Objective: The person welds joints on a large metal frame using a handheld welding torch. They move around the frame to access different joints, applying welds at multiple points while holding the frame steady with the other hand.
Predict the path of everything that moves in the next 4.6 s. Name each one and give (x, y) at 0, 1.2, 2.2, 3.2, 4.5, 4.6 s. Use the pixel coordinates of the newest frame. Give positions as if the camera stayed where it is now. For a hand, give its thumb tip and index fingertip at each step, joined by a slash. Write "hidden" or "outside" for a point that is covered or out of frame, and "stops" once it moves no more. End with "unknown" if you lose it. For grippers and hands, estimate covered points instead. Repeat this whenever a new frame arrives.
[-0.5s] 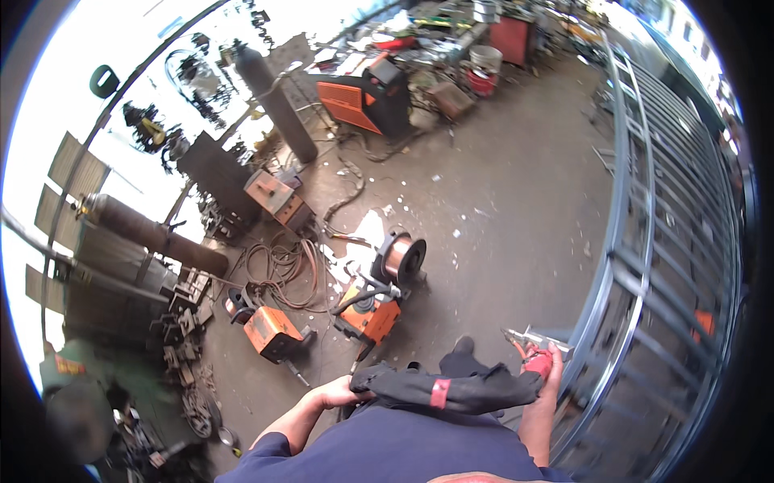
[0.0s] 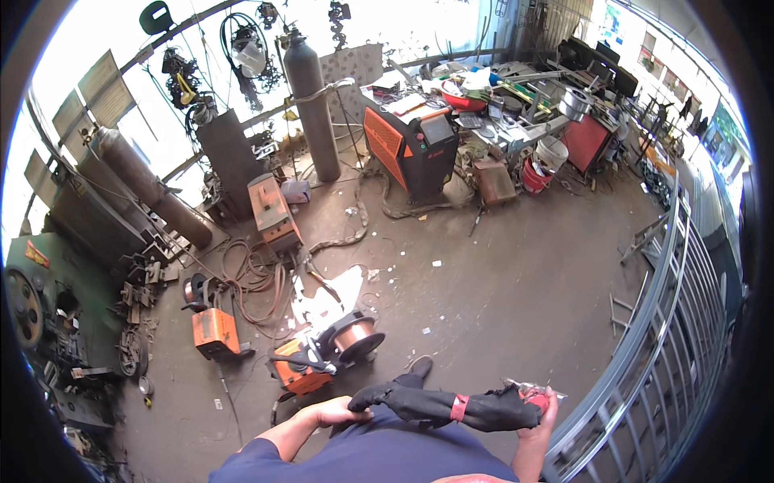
welding torch with black-wrapped cable and red tape: (457, 407) (612, 223) (607, 159) (590, 116) (544, 121) (542, 122)
orange wire feeder with copper spool: (324, 354) (324, 354) (556, 168) (528, 101) stops
short silver metal piece and pliers: (536, 389) (635, 211) (604, 128) (553, 77) hidden hidden
left hand: (372, 417)/(372, 415) (584, 239)/(575, 247) (603, 188)/(600, 194) (576, 136)/(572, 137) (557, 108)/(550, 111) (556, 107)/(549, 110)
right hand: (552, 388)/(535, 387) (637, 207)/(633, 211) (605, 126)/(601, 130) (557, 79)/(552, 83) (521, 123)/(518, 125) (522, 123)/(519, 125)

